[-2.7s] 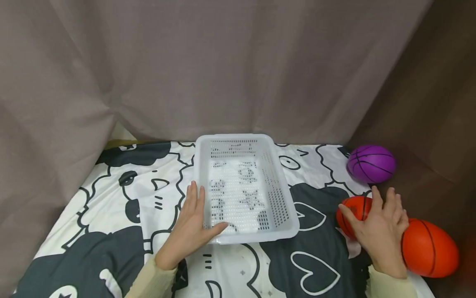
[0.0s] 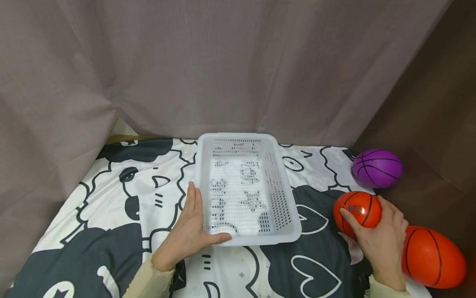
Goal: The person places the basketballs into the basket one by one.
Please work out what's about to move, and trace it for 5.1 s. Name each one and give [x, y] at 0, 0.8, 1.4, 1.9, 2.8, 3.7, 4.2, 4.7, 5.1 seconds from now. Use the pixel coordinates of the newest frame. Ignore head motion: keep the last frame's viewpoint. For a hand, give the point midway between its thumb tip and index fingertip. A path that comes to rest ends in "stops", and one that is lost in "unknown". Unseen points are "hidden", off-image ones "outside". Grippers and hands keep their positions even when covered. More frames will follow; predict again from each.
small orange basketball: [358, 215] [354, 211] [352, 208] [351, 208] [346, 207] [341, 207] [338, 207] [334, 208] [333, 207]
right hand: [369, 204] [364, 201] [364, 199] [362, 200] [356, 199] [351, 199] [348, 199] [344, 200] [343, 200]

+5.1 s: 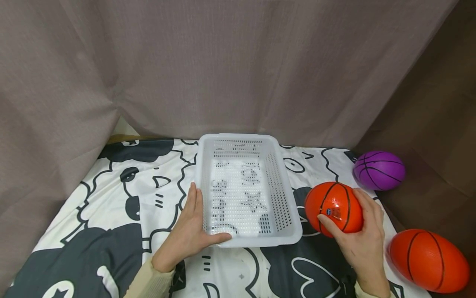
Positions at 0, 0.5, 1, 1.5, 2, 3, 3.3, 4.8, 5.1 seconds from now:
small orange basketball: [334, 209] [331, 209] [326, 209] [325, 210] [324, 209] [321, 206] [320, 206] [302, 206] [241, 162]
right hand: [344, 202] [340, 202] [335, 202] [335, 202] [334, 202] [330, 200] [328, 200] [321, 203] [321, 202]

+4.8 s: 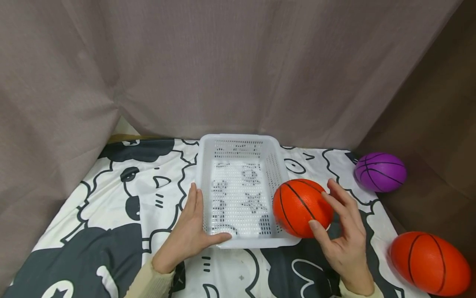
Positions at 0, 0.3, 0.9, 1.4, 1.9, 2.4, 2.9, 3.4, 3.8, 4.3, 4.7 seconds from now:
small orange basketball: [303, 208] [242, 163] stops
right hand: [322, 205] [322, 203] [349, 207] [385, 214] [396, 221] [400, 225] [400, 226] [398, 226] [407, 229] [413, 231] [412, 231]

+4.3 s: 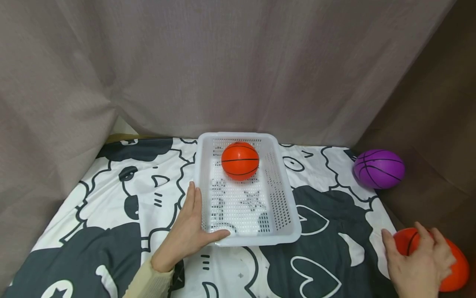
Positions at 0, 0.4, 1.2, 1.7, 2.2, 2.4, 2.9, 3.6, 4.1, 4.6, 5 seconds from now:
large orange basketball: [430, 259] [430, 259] [429, 259] [417, 254] [409, 255] [404, 252] [397, 250] [390, 240] [383, 230] [377, 224] [373, 222]
right hand: [412, 227] [411, 228] [419, 235] [423, 235] [429, 240] [419, 240] [408, 236] [406, 229] [399, 222] [393, 218] [387, 215]

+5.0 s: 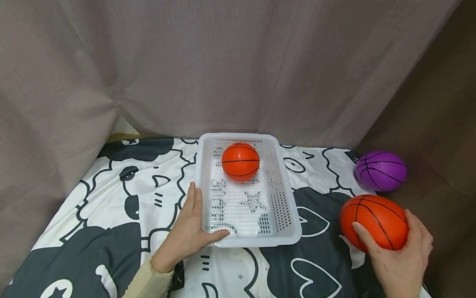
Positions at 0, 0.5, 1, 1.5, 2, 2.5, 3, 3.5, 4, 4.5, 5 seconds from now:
large orange basketball: [374, 224] [360, 217] [348, 213] [337, 212] [330, 213] [328, 212] [324, 210] [320, 209] [313, 208] [307, 208] [282, 212]
right hand: [388, 217] [373, 210] [360, 207] [348, 207] [339, 208] [338, 206] [334, 206] [331, 205] [322, 205] [315, 207] [319, 206]

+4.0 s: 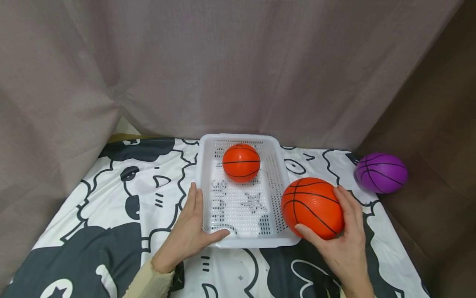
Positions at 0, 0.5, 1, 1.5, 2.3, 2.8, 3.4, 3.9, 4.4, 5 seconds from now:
large orange basketball: [313, 209] [307, 210] [282, 213] [259, 200] stops
right hand: [323, 207] [315, 208] [320, 207] [327, 207] [371, 201] [401, 190] [417, 180] [411, 179] [401, 180] [394, 181]

